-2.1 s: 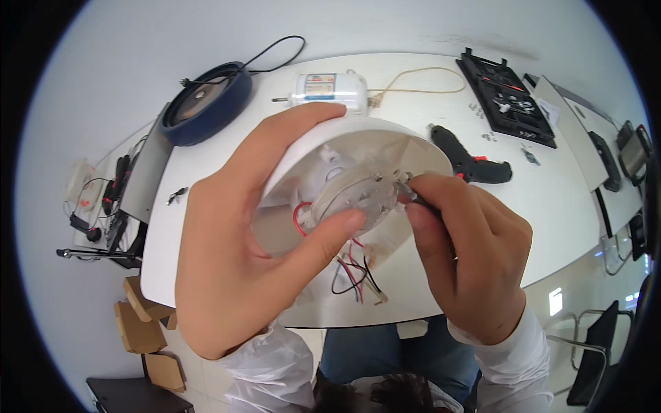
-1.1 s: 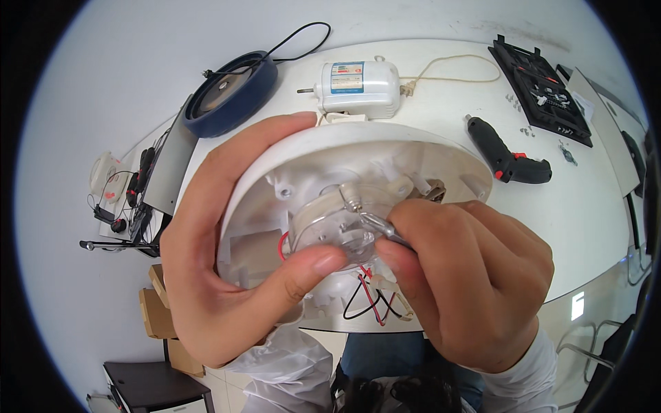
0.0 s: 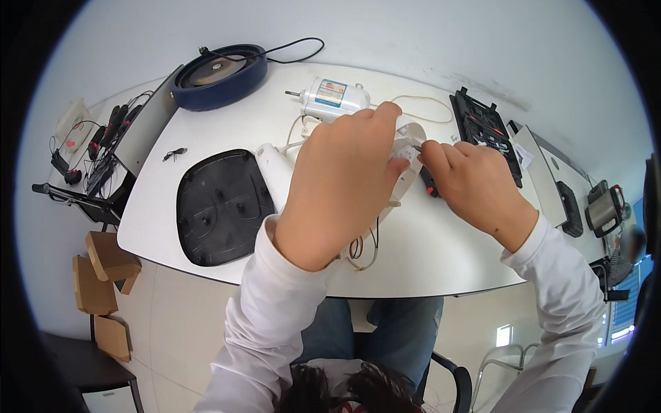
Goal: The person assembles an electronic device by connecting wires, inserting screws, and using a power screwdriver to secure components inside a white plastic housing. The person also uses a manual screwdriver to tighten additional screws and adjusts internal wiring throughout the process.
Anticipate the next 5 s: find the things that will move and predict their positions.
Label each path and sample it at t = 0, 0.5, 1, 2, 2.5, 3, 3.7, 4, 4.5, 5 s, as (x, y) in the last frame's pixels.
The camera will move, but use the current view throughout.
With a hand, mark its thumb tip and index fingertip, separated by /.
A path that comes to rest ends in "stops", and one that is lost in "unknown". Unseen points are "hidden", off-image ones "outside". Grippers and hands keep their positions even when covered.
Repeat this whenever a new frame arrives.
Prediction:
white plastic housing with wires: (403, 170) (408, 172) (423, 141) (421, 156) (374, 182) (347, 184) stops
metal screwdriver bit: (416, 148) (417, 142) (425, 149) (462, 209) (471, 226) (461, 230) (519, 181) (519, 178) (517, 169) (514, 167)
left hand: (398, 163)/(396, 123) (401, 162)/(401, 123) (406, 166)/(405, 127) (410, 159)/(404, 115) (379, 156)/(389, 116) (433, 284)/(447, 264) (412, 299)/(435, 282) (415, 309)/(424, 294) stops
right hand: (435, 166)/(442, 164) (421, 155)/(437, 163) (437, 148)/(437, 166) (448, 162)/(452, 162) (472, 217)/(466, 212) (468, 226)/(467, 218) (522, 174)/(522, 173) (520, 170)/(521, 168) (517, 169)/(518, 165) (513, 169)/(514, 164)

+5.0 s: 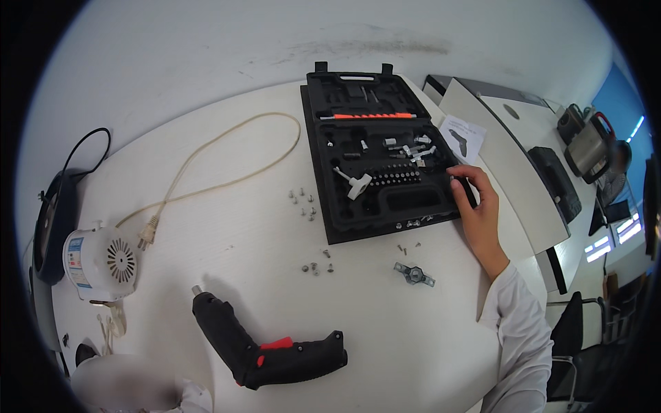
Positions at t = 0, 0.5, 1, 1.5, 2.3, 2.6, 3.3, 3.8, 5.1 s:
black and red power screwdriver: (258, 353) (258, 353) (258, 353) (258, 353) (258, 353) (267, 313) outside outside outside
metal screwdriver bit: (452, 178) (397, 157) (391, 155) (357, 257) outside outside outside outside (152, 403)
right hand: (452, 182)/(453, 171) (408, 154)/(405, 151) (397, 155)/(401, 150) (496, 115)/(490, 85) outside (314, 344)/(281, 310) unknown

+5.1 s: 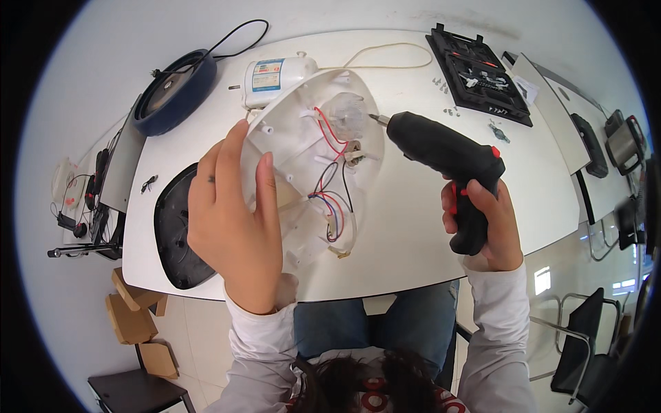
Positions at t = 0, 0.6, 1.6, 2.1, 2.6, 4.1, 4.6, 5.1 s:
black and red power screwdriver: (460, 165) (459, 164) (458, 162) (459, 159) (470, 147) hidden (472, 138) (471, 140)
metal screwdriver bit: (374, 118) (380, 107) (377, 106) (379, 105) (376, 104) hidden (376, 104) (378, 104)
left hand: (256, 156)/(242, 127) (244, 157)/(242, 129) (238, 163)/(238, 134) (238, 165)/(239, 130) stops
right hand: (470, 181)/(449, 165) (467, 187)/(447, 162) (469, 186)/(445, 160) (470, 184)/(445, 159) (477, 168)/(457, 156) unknown

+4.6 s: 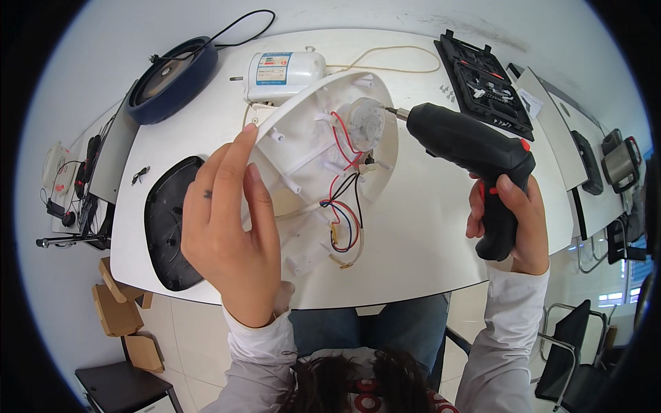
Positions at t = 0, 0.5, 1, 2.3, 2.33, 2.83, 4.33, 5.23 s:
black and red power screwdriver: (485, 156) (484, 157) (474, 154) (506, 160) (511, 159) (545, 190) (558, 193) (461, 176)
metal screwdriver bit: (390, 110) (391, 111) (391, 108) (462, 109) (469, 111) (541, 146) (557, 143) (450, 134)
left hand: (240, 169)/(247, 131) (244, 171)/(246, 130) (277, 180)/(272, 99) (359, 103)/(359, 102) (357, 104)/(357, 103) (390, 102)/(391, 97) (553, 176)/(551, 170) (264, 222)/(226, 185)
right hand: (500, 176)/(472, 166) (499, 176)/(470, 164) (488, 165)/(463, 164) (523, 164)/(495, 168) (527, 164)/(500, 168) (556, 192)/(542, 187) (562, 204)/(550, 192) (457, 205)/(478, 178)

